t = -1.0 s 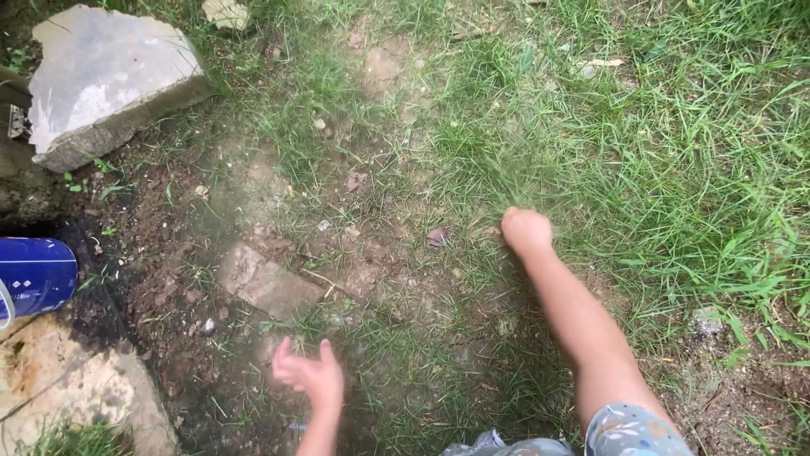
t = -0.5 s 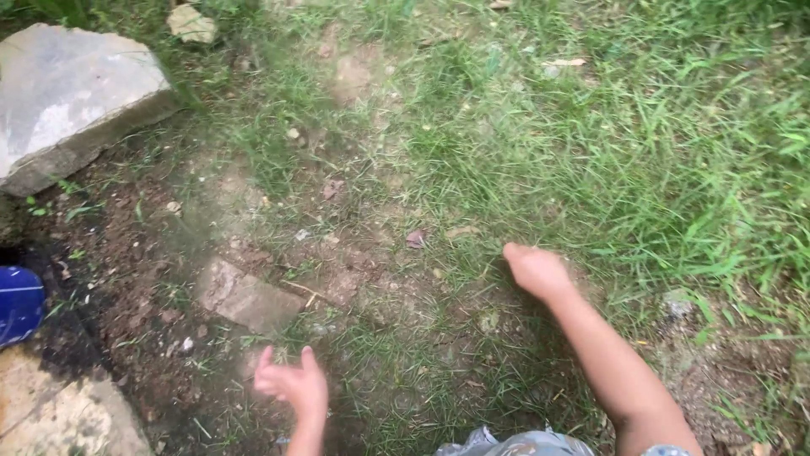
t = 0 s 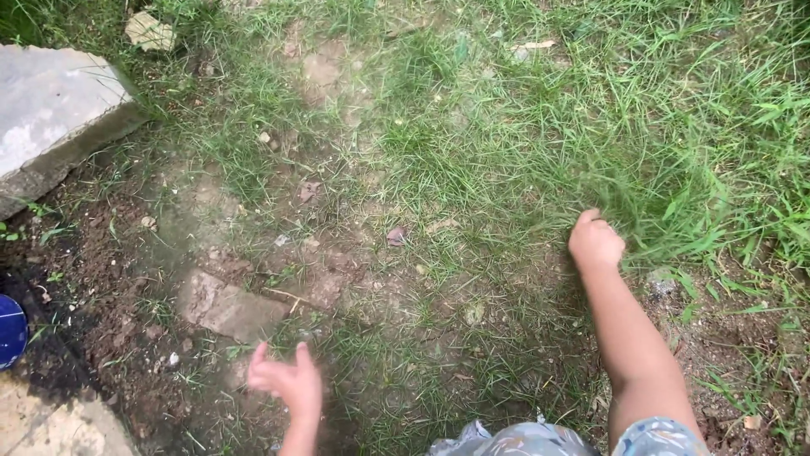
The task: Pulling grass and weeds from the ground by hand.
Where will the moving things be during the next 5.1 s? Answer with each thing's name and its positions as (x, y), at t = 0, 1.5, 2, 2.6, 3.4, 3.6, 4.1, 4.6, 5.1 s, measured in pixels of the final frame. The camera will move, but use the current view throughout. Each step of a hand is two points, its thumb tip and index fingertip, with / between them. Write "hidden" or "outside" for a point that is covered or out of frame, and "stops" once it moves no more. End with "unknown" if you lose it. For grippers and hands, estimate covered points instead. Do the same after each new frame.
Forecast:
handful of green grass and weeds: (618, 213) (635, 258) (643, 251) (622, 279) (720, 262) (701, 284) (648, 282) (717, 269) (683, 291)
left hand: (304, 346)/(262, 345) (305, 345)/(264, 340) (310, 345)/(272, 340) (317, 333)/(278, 327) (328, 330)/(291, 323) (326, 333)/(288, 325) (335, 335)/(299, 324) (308, 315)/(268, 304) (336, 300)/(297, 288)
right hand: (584, 228)/(597, 210) (639, 286)/(635, 287) (609, 271)/(656, 267) (592, 285)/(605, 302) (708, 276)/(735, 264) (705, 299)/(708, 306) (666, 285)/(667, 289) (719, 270)/(724, 276) (690, 307)/(694, 306)

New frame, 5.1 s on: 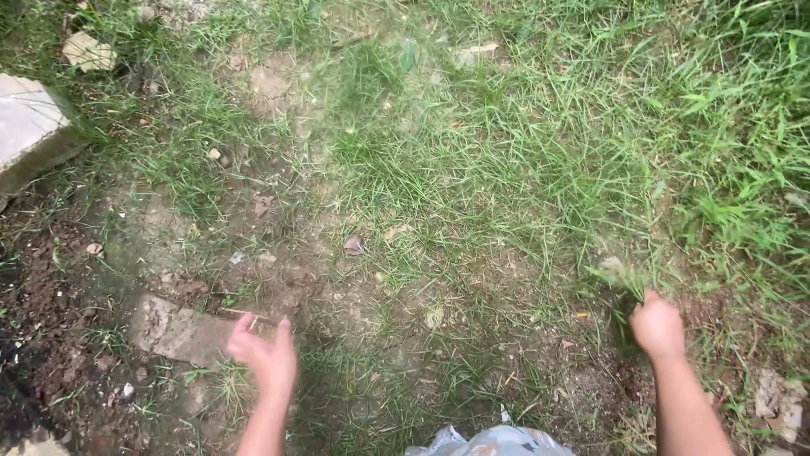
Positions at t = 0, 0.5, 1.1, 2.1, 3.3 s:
handful of green grass and weeds: (633, 286) (592, 273) (566, 273) hidden hidden
left hand: (287, 326)/(244, 318) (337, 315)/(302, 300) (332, 313)/(299, 299) (428, 329)/(387, 261) (430, 327)/(390, 260)
right hand: (640, 302)/(645, 299) (580, 281)/(591, 275) (558, 275)/(558, 280) (604, 193)/(614, 162) (552, 175)/(554, 144)

